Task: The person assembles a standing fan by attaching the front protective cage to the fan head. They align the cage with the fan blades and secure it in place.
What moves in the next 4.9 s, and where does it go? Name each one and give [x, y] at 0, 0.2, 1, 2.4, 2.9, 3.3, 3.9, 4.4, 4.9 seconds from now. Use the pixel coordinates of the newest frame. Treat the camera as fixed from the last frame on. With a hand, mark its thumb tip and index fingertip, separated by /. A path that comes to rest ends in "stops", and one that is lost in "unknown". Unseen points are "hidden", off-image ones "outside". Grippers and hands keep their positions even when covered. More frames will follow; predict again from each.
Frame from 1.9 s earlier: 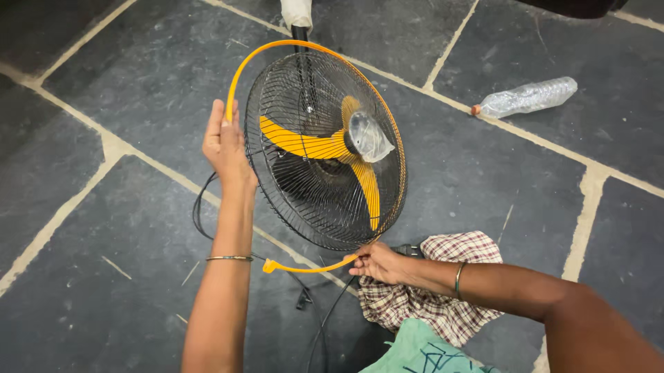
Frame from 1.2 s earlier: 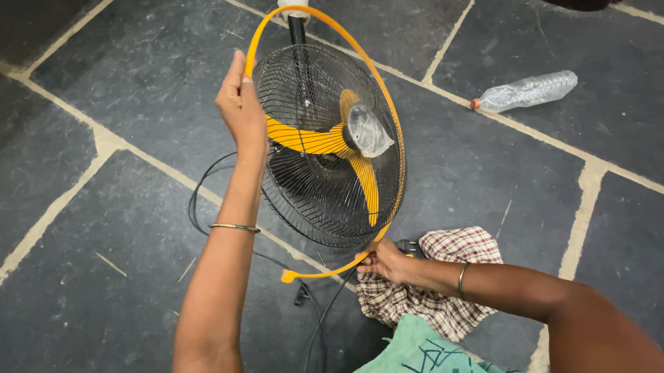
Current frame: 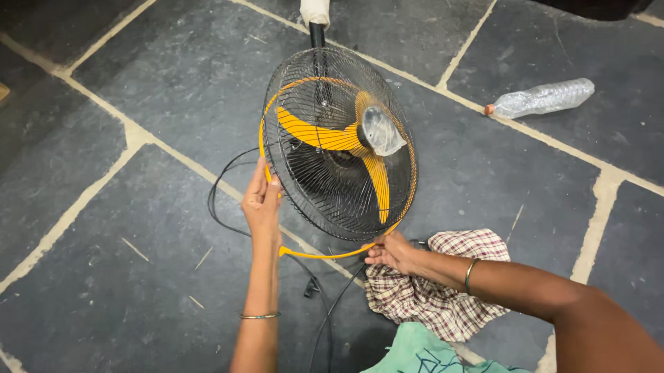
orange plastic rim ring: [338, 168] [338, 168] [339, 183] [330, 164] [332, 165] [334, 165] [339, 165] [341, 169] [332, 170]
left hand: [277, 180]/[263, 161] [279, 180]/[264, 160] [265, 182]/[264, 163] [279, 193]/[283, 182] [288, 202]/[293, 195] [290, 207]/[272, 181] [290, 205]/[270, 182] [283, 201]/[272, 185] [291, 192]/[269, 187]
right hand: [375, 240]/[370, 242] [373, 240]/[376, 236] [372, 272]/[372, 262] [315, 247]/[318, 233] [313, 246]/[317, 236] [314, 242]/[317, 234] [313, 243]/[315, 235] [317, 245]/[318, 238] [337, 238]/[332, 232]

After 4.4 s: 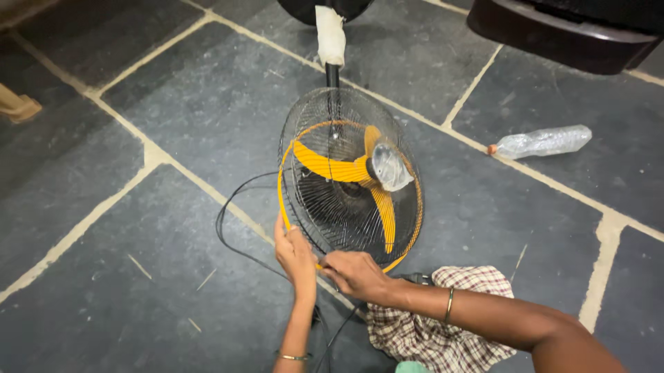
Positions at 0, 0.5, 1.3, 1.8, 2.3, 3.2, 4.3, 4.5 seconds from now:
orange plastic rim ring: [351, 199] [343, 199] [346, 194] [342, 193] [341, 190] [336, 188] [346, 200] [344, 196]
left hand: [293, 227]/[283, 211] [302, 219]/[280, 213] [302, 219]/[283, 205] [288, 216]/[267, 203] [293, 204]/[270, 188] [292, 201]/[272, 188] [299, 205]/[279, 193] [299, 201]/[279, 190]
right hand: [325, 273]/[326, 266] [344, 267]/[340, 261] [361, 203]/[369, 170] [353, 187]/[361, 152] [353, 192]/[360, 155] [290, 136]/[295, 110] [320, 179]/[304, 136] [325, 178]/[298, 131]

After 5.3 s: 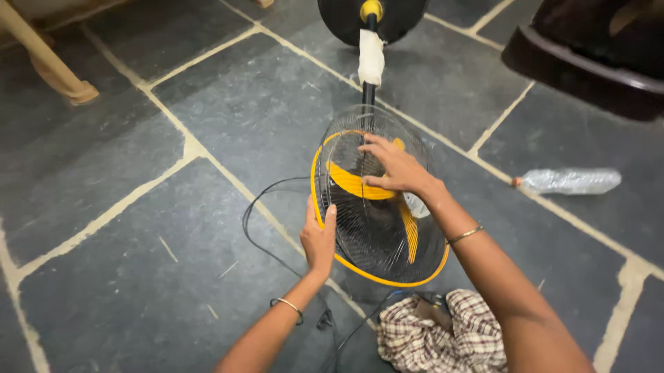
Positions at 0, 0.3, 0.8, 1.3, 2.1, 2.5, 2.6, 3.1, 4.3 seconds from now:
right hand: [364, 183]/[361, 148] [350, 191]/[360, 146] [344, 192]/[366, 150] [334, 187]/[351, 150] [361, 202]/[342, 151] [356, 197]/[340, 160] [355, 196]/[340, 164] [348, 172]/[354, 156] [362, 199]/[364, 180]

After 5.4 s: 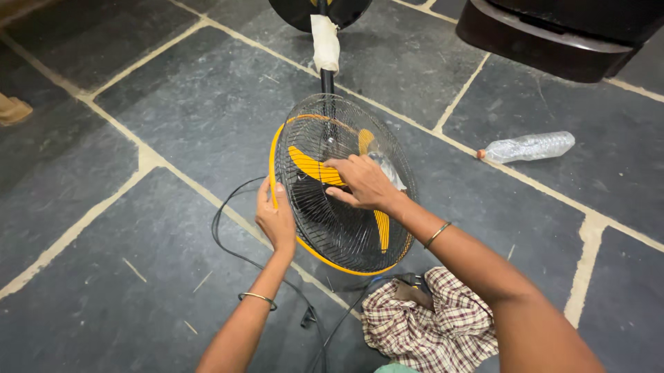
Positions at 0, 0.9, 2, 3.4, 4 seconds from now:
left hand: [279, 186]/[271, 178] [277, 186]/[273, 180] [274, 187]/[275, 178] [274, 161]/[272, 152] [278, 147]/[276, 138]
right hand: [329, 192]/[329, 167] [306, 172]/[309, 161] [330, 266]/[338, 250] [332, 295]/[332, 285] [328, 302]/[330, 292]

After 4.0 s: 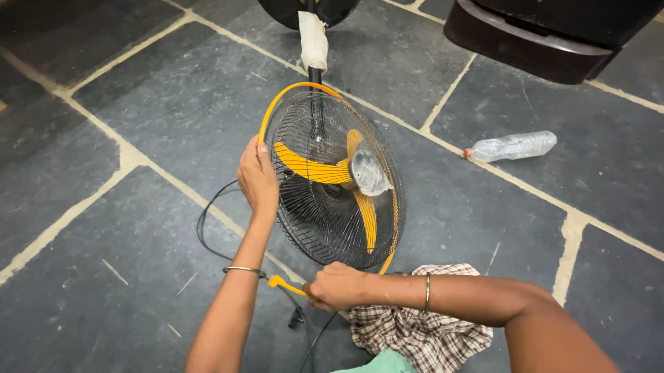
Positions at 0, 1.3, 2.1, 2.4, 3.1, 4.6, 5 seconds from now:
orange plastic rim ring: [329, 192] [335, 185] [333, 202] [333, 198] [322, 189] [310, 184] [308, 185]
black wire front fan cage: [342, 181] [342, 181] [342, 181] [342, 181] [343, 168] [320, 176] [317, 176]
standing fan with orange blades: [341, 182] [341, 182] [341, 182] [341, 182] [340, 172] [317, 178] [314, 178]
left hand: [260, 145]/[258, 136] [274, 129]/[271, 118] [277, 139]/[274, 126] [277, 141]/[272, 126] [269, 140]/[267, 128] [200, 184]/[201, 177] [197, 188]/[204, 184]
right hand: [311, 303]/[314, 293] [311, 309]/[323, 301] [356, 240]/[374, 237] [403, 173]/[404, 186] [402, 169]/[388, 185] [387, 138]/[396, 136] [383, 135]/[391, 136]

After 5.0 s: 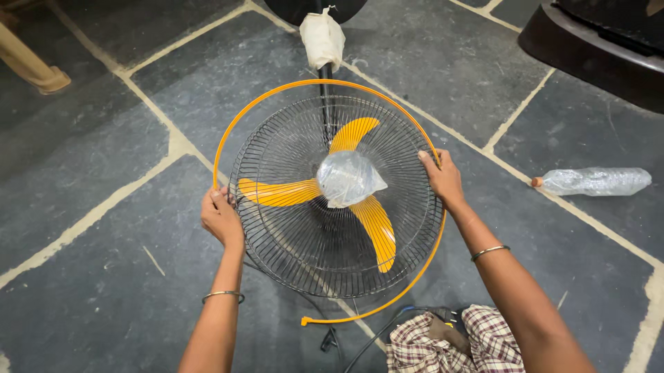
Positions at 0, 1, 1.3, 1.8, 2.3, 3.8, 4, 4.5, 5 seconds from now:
orange plastic rim ring: [330, 200] [314, 195] [314, 195] [314, 196] [304, 194] [310, 181] [309, 181] [326, 176] [329, 195]
black wire front fan cage: [338, 194] [334, 192] [335, 194] [334, 196] [366, 183] [504, 225] stops
left hand: [214, 191]/[222, 187] [211, 193]/[213, 185] [212, 193]/[217, 184] [212, 194]/[218, 185] [207, 195]/[213, 186] [214, 189]/[220, 179] [210, 189]/[217, 180] [219, 192]/[226, 184] [226, 206]/[234, 200]
right hand: [422, 154]/[431, 154] [383, 174]/[397, 146] [345, 209]/[347, 188] [353, 200]/[353, 192] [411, 169]/[418, 162] [461, 197]/[464, 193] [407, 211]/[407, 201] [439, 189]/[446, 178] [443, 187]/[441, 175]

